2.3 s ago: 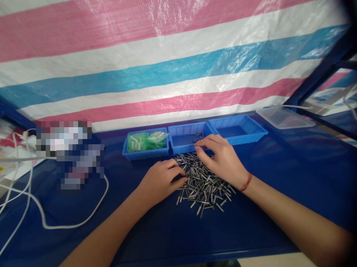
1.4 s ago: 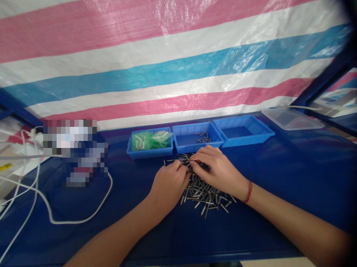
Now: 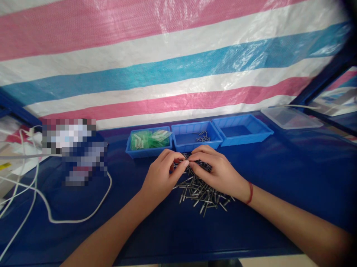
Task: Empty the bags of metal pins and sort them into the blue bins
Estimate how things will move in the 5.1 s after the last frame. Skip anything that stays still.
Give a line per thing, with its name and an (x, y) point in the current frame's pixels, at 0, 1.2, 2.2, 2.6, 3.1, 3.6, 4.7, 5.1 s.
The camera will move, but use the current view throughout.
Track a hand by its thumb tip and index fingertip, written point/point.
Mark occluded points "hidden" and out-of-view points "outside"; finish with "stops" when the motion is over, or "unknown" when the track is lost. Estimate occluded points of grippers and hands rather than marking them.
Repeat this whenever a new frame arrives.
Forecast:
silver metal pin: (187, 159) (203, 132) hidden hidden hidden hidden hidden hidden
left hand: (185, 162)/(184, 163) (179, 160)/(183, 155) (187, 171)/(187, 174) (188, 171)/(187, 173) (187, 163)/(187, 164) (188, 163)/(187, 164) (188, 173)/(190, 169) (187, 172)/(186, 171)
right hand: (192, 164)/(187, 165) (204, 137)/(203, 135) (193, 171)/(192, 172) (192, 169)/(192, 171) (191, 164)/(189, 165) (192, 163)/(190, 165) (200, 153)/(198, 156) (193, 162)/(193, 167)

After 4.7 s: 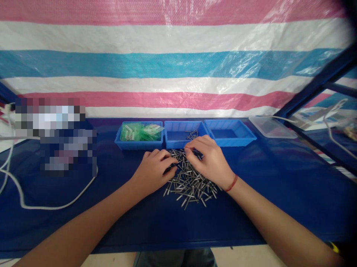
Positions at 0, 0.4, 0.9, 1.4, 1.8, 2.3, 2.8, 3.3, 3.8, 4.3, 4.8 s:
left hand: (175, 168)/(177, 165) (174, 168)/(173, 167) (175, 166)/(172, 167) (177, 159)/(175, 160) (175, 157)/(176, 155) (178, 160)/(179, 160) (177, 160)/(176, 160) (174, 158)/(173, 157) (177, 167)/(178, 166) (179, 166)/(177, 164) (178, 166)/(175, 166)
right hand: (188, 149)/(186, 153) (181, 158)/(180, 163) (179, 160)/(179, 165) (180, 159)/(178, 161) (180, 159)/(178, 160) (179, 158)/(181, 160) (180, 159)/(179, 160) (182, 155)/(179, 157) (190, 142)/(191, 144) (182, 154)/(182, 158) (181, 158)/(180, 162)

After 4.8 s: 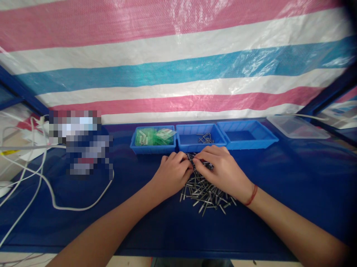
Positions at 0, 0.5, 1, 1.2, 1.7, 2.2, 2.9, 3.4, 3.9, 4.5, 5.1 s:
silver metal pin: hidden hidden (192, 158) (192, 158) (193, 157) (202, 135) hidden hidden hidden hidden hidden
silver metal pin: hidden hidden hidden hidden hidden hidden hidden hidden hidden (191, 163) (197, 143)
left hand: (193, 170)/(190, 170) (193, 162)/(192, 161) (192, 162)/(192, 162) (192, 161)/(193, 161) (189, 160)/(191, 158) (186, 160)/(189, 155) (188, 178)/(187, 179) (187, 171)/(184, 173) (188, 163)/(191, 166) (194, 167)/(194, 169) (187, 163)/(188, 161)
right hand: (196, 162)/(195, 166) (194, 164)/(193, 167) (194, 164)/(192, 166) (193, 163)/(192, 167) (196, 160)/(196, 160) (207, 139)/(209, 143) (202, 154)/(200, 158) (197, 160)/(197, 164) (193, 163)/(194, 167) (194, 164)/(194, 166) (202, 150)/(200, 151)

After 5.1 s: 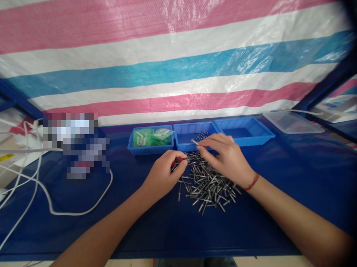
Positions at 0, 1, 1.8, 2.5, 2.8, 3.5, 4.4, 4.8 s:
silver metal pin: hidden hidden (190, 162) (188, 158) (203, 133) hidden hidden hidden
left hand: (186, 163)/(187, 161) (193, 177)/(191, 178) (192, 167)/(194, 167) (187, 162)/(187, 159) (190, 166)/(191, 160) (178, 173)/(170, 180) (192, 173)/(187, 175) (190, 166)/(193, 163)
right hand: (200, 149)/(198, 150) (197, 158)/(199, 164) (194, 163)/(193, 164) (196, 160)/(189, 160) (208, 139)/(205, 138) (213, 158)/(227, 174) (194, 166)/(208, 176) (194, 158)/(194, 165)

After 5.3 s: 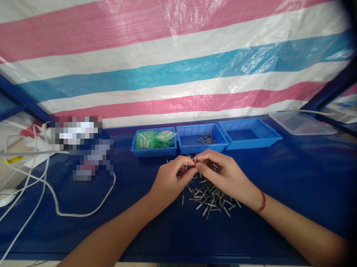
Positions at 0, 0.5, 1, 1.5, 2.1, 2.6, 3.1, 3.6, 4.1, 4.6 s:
left hand: (195, 170)/(194, 167) (196, 168)/(197, 167) (197, 169)/(195, 168) (191, 166)/(189, 156) (195, 181)/(192, 179) (192, 173)/(190, 174) (193, 167)/(194, 163) (191, 166)/(192, 166) (191, 165)/(192, 165) (192, 167)/(195, 164)
right hand: (197, 164)/(194, 165) (197, 167)/(195, 166) (198, 169)/(191, 165) (200, 159)/(196, 159) (209, 148)/(205, 147) (198, 164)/(196, 167) (196, 168)/(192, 169) (195, 168)/(192, 168) (199, 165)/(197, 165) (199, 158)/(200, 160)

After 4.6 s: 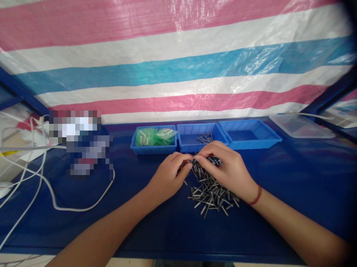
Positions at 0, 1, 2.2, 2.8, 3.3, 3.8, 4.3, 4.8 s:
left hand: (191, 165)/(194, 163) (194, 189)/(193, 188) (194, 179)/(191, 178) (194, 181)/(192, 179) (193, 181)/(192, 179) (193, 181)/(191, 181) (190, 167)/(191, 168) (193, 166)/(191, 165)
right hand: (200, 157)/(200, 159) (205, 154)/(201, 154) (201, 158)/(199, 161) (198, 162)/(196, 165) (198, 163)/(196, 167) (198, 164)/(195, 167) (195, 169)/(192, 170) (195, 167)/(192, 170)

